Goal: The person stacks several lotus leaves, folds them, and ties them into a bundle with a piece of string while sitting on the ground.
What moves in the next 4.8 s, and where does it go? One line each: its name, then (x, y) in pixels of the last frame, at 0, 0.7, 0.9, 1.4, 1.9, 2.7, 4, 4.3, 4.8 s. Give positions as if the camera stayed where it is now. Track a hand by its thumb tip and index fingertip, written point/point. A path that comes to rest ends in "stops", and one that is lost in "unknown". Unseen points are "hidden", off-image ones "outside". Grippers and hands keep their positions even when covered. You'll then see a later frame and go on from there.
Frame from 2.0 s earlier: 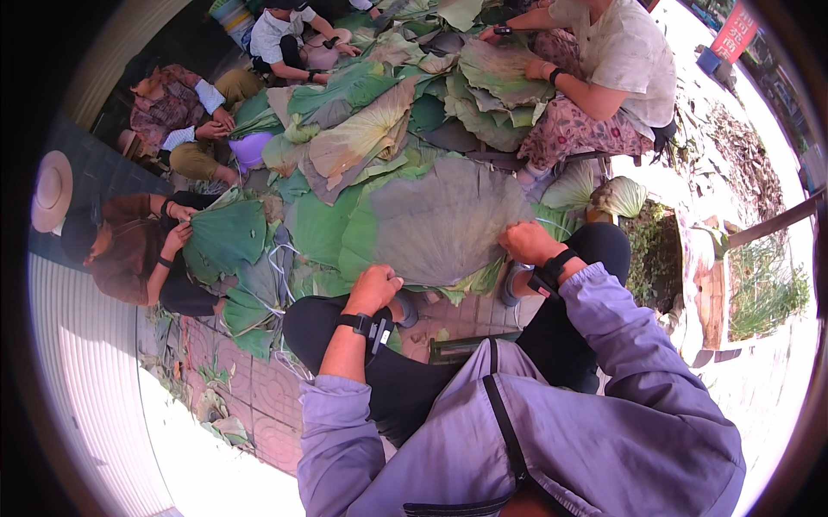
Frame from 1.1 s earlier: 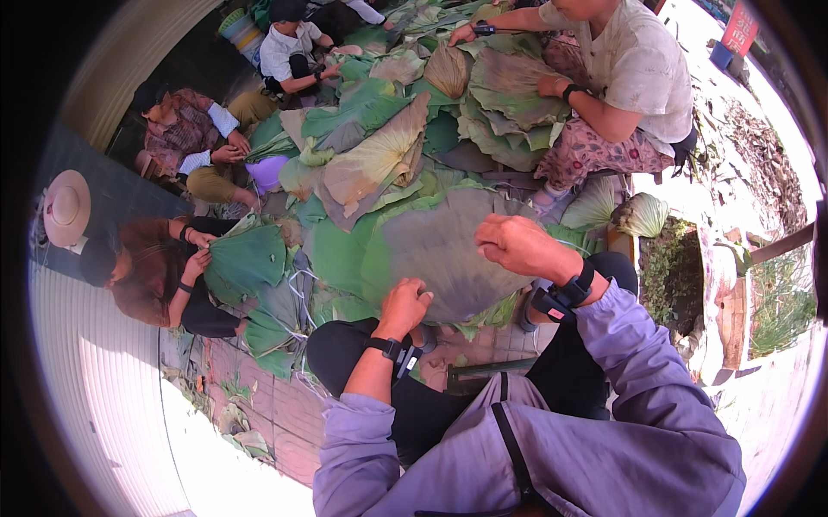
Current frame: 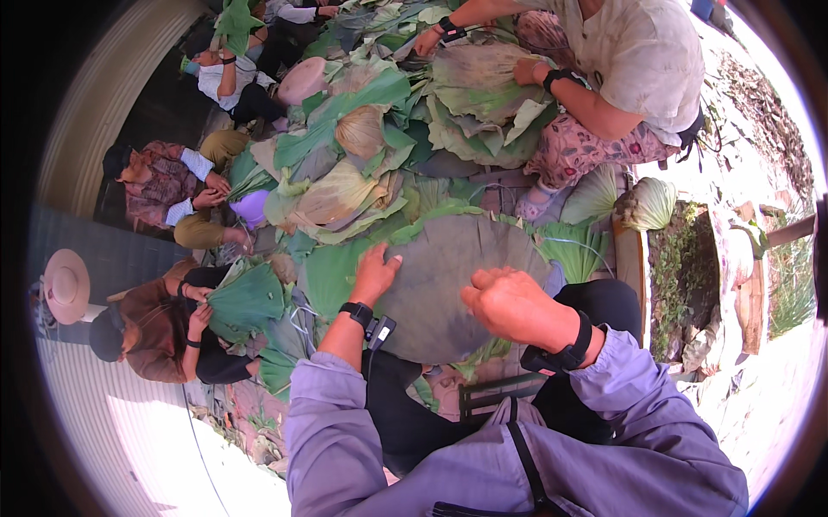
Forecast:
left hand: (398, 261)/(382, 241) (414, 301)/(410, 289) (419, 297)/(415, 288) (386, 261)/(378, 253) (424, 268)/(419, 244) (425, 257)/(415, 239) (410, 277)/(405, 258) (409, 285)/(402, 268) (403, 290)/(398, 274)
right hand: (486, 309)/(482, 301) (485, 320)/(477, 309) (484, 322)/(476, 311) (483, 323)/(473, 312) (479, 322)/(471, 314) (481, 323)/(473, 315) (451, 324)/(454, 315) (440, 325)/(444, 317) (434, 323)/(438, 318)

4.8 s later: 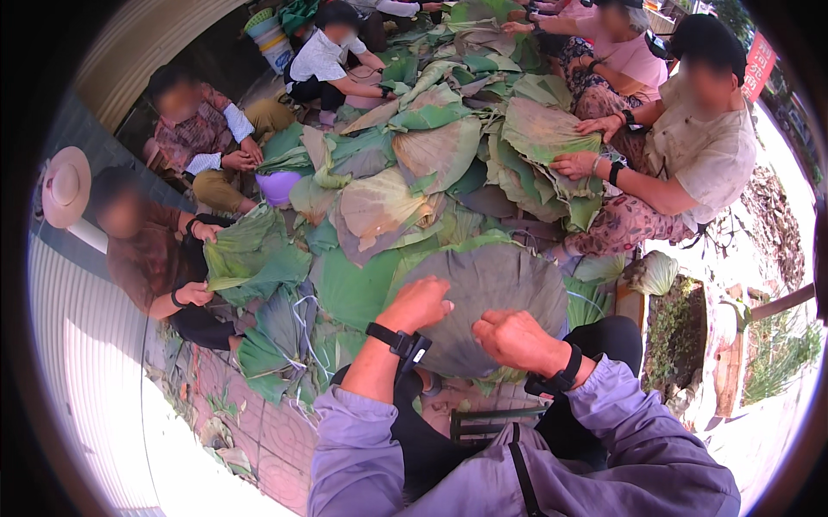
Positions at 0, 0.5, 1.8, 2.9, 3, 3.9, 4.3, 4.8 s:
left hand: (449, 305)/(445, 290) (449, 305)/(444, 285) (449, 307)/(445, 289) (456, 303)/(449, 292) (455, 303)/(448, 292) (364, 279)/(360, 271) (341, 389)/(339, 390) (391, 434)/(389, 434)
right hand: (484, 339)/(489, 335) (485, 339)/(487, 334) (486, 334)/(491, 329) (489, 332)/(490, 324) (489, 331)/(492, 324) (489, 332)/(494, 324) (498, 332)/(499, 326) (509, 333)/(509, 327)

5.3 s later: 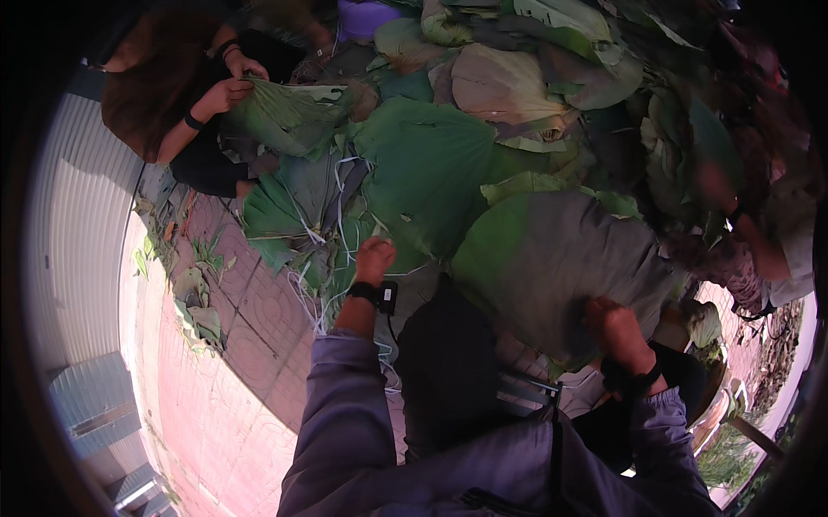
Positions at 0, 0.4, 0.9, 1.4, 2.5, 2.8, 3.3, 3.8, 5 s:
green lotus leaf with a tear: (424, 171) (433, 158) (434, 143) (484, 125) (671, 311) (661, 291) (630, 280) (592, 261) (598, 268)
left hand: (388, 246)/(388, 241) (392, 212)/(388, 216) (371, 180)/(365, 187) (374, 161)/(368, 164) (571, 289)/(569, 254) (595, 349)/(584, 311) (566, 332)/(568, 313) (538, 305)/(539, 272) (535, 304)/(526, 279)
right hand: (590, 321)/(593, 316) (591, 326)/(595, 318) (587, 326)/(595, 321) (593, 316)/(603, 309) (630, 317)/(614, 316) (624, 308)/(611, 309) (576, 369)/(576, 308) (603, 302)/(596, 300) (613, 297)/(613, 285)

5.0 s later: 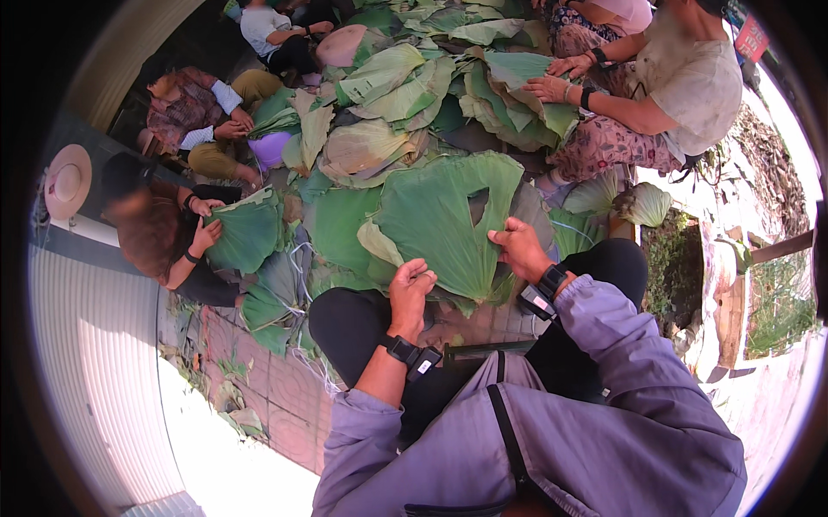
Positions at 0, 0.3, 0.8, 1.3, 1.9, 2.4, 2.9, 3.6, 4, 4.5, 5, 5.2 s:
folded green and grey lotus leaf: (326, 285) (326, 285) (326, 285) (326, 285) (326, 285) (326, 285) (326, 285) (339, 342) (340, 339) (340, 328) (341, 320) (337, 322)
left hand: (427, 272)/(418, 261) (450, 289)/(443, 280) (441, 288)/(430, 282) (441, 291)/(429, 285) (425, 271)/(418, 259) (286, 324)/(284, 311) (390, 403)/(389, 406) (410, 394)/(408, 391) (406, 389)/(406, 387) (385, 373)/(386, 369) (370, 356)/(367, 359) (366, 355)/(363, 359)
right hand: (491, 234)/(487, 225) (503, 235)/(505, 230) (488, 249)/(489, 236) (494, 256)/(494, 248) (487, 255)/(490, 247) (481, 265)/(483, 254) (485, 267)/(481, 257) (510, 252)/(511, 248) (517, 251)/(515, 248) (518, 255)/(517, 253) (515, 259)/(515, 257) (509, 259)/(510, 259)

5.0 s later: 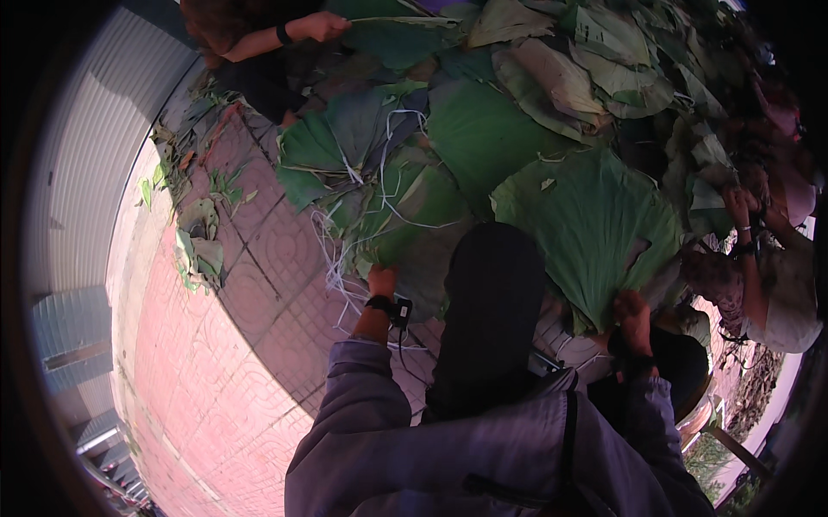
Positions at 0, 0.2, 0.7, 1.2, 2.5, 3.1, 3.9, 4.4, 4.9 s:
folded green and grey lotus leaf: (414, 230) (409, 230) (419, 226) (412, 226) (388, 174) (582, 79) (607, 210) (637, 253) (642, 261)
left hand: (391, 269)/(384, 268) (388, 265)/(379, 266) (389, 255)/(382, 256) (387, 260)/(385, 264) (326, 225)/(318, 211) (573, 159)/(558, 118) (576, 229)/(570, 200) (611, 275)/(617, 242) (604, 278)/(610, 273)
right hand: (617, 302)/(616, 298) (616, 301)/(616, 299) (618, 304)/(618, 305) (616, 303)/(616, 303) (604, 296)/(608, 290) (603, 301)/(610, 295) (592, 310)/(591, 302) (612, 313)/(593, 291) (645, 292)/(640, 290)

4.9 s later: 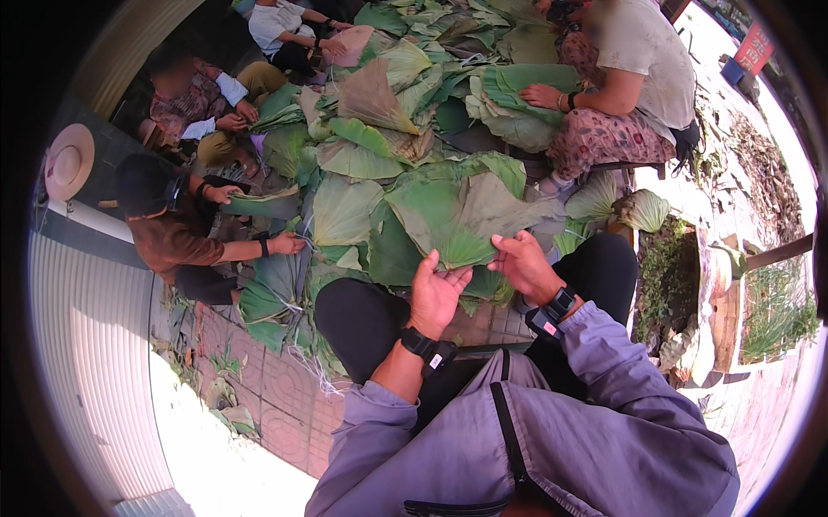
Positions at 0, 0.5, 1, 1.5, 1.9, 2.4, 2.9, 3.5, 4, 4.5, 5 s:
folded green and grey lotus leaf: (459, 220) (457, 223) (451, 228) (444, 221) (436, 218) (459, 227) (438, 219) (452, 228) stops
left hand: (439, 257)/(450, 248) (441, 259)/(435, 238) (444, 269)/(443, 270) (421, 256)/(418, 253) (413, 251)/(411, 245) (437, 257)/(439, 242) (446, 262)/(439, 250) (458, 276)/(462, 286) (468, 279)/(464, 272) (463, 277)/(461, 274) (459, 276)/(459, 273)
right hand: (495, 235)/(497, 237) (513, 222)/(516, 219) (514, 222)/(521, 204) (534, 213)/(530, 206) (509, 227)/(497, 226) (504, 235)/(487, 220) (500, 213)/(498, 200) (510, 239)/(516, 228) (523, 234)/(527, 228) (508, 239)/(508, 232) (490, 268)/(491, 259)

